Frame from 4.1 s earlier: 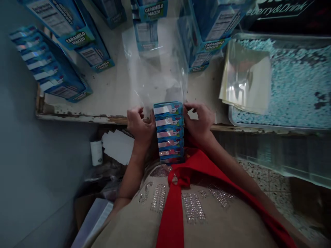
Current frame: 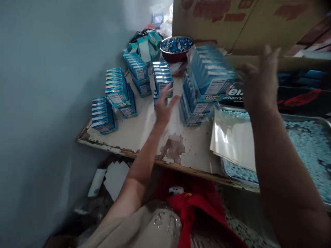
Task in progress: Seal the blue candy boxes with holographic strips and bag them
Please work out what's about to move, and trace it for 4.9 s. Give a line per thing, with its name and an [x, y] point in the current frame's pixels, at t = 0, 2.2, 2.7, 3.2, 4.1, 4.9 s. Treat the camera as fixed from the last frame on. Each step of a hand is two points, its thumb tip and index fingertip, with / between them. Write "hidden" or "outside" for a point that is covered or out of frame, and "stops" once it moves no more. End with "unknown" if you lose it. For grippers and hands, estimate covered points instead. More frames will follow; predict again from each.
blue candy display box: [162, 77] [162, 158] [164, 163] [162, 168] stops
clear plastic bag: hidden [222, 125] [159, 115] [163, 124] [163, 126] [158, 125]
left hand: [177, 96]/[173, 88] [170, 183]/[135, 165] [155, 181]/[154, 164] [147, 142]/[145, 135] [149, 145]/[152, 147] [163, 147]/[161, 144]
right hand: [269, 65]/[247, 50] [219, 140]/[212, 135] [158, 120]/[163, 122] [159, 137]/[162, 131] [176, 142]/[175, 144] [171, 141]/[173, 145]

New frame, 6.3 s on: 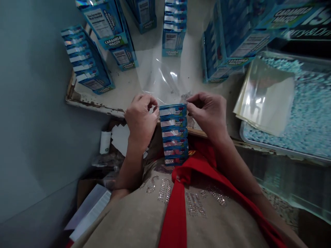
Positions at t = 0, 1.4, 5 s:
blue candy display box: [174, 134] [178, 136] outside
blue candy display box: [142, 15] [142, 15] [139, 35]
clear plastic bag: [164, 77] [173, 108] outside
left hand: [154, 107]/[156, 109] [164, 145]/[162, 148] [152, 42]/[128, 28]
right hand: [188, 105]/[183, 106] [198, 142]/[193, 142] [170, 90]/[173, 75]

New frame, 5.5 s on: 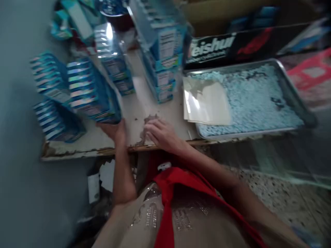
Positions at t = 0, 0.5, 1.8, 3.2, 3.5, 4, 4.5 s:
blue candy display box: [87, 86] [90, 97] [158, 150] [163, 154] stops
blue candy display box: [107, 107] [111, 115] [108, 112] stops
clear plastic bag: hidden [210, 100] [210, 104] [154, 109] [152, 111] [150, 110] [150, 106]
left hand: [124, 122]/[97, 120] [112, 114]/[60, 114] [166, 178]/[142, 158] [147, 121]/[147, 124] [147, 120]/[147, 125] [145, 131]/[145, 133] [146, 145]/[146, 146]
right hand: [152, 131]/[147, 128] [211, 125]/[205, 114] [219, 122]/[220, 120] [152, 122]/[156, 121] [166, 123]/[166, 122] [173, 129]/[171, 130] [172, 142]/[170, 140]

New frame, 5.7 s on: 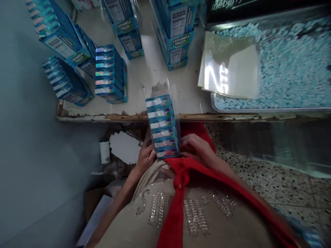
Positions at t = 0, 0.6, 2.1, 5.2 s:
blue candy display box: [162, 127] [158, 96] [158, 98] outside
blue candy display box: [110, 74] [110, 74] [110, 74] [121, 92]
clear plastic bag: [162, 116] [156, 91] [158, 102] outside
left hand: [157, 150]/[161, 151] [163, 130]/[142, 110] [143, 64]/[142, 71] [139, 115]/[95, 99]
right hand: [183, 155]/[181, 151] [171, 126]/[176, 100] [160, 94]/[164, 80] [227, 101]/[219, 95]

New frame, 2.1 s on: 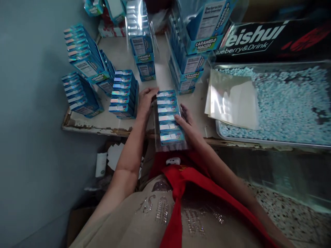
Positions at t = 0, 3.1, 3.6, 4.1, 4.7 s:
blue candy display box: [170, 118] [130, 29] stops
blue candy display box: [124, 94] [137, 111] [170, 132] [168, 136] [165, 141]
clear plastic bag: [170, 123] [130, 28] stops
clear plastic bag: hidden [230, 97] [232, 102] [162, 91] [154, 107]
left hand: [160, 88]/[157, 93] [151, 134]/[114, 117] [165, 152]/[152, 138] unknown
right hand: [175, 118]/[177, 103] [234, 127]/[226, 120] [243, 113]/[248, 119] [152, 101]/[151, 105] [157, 113]/[158, 110]

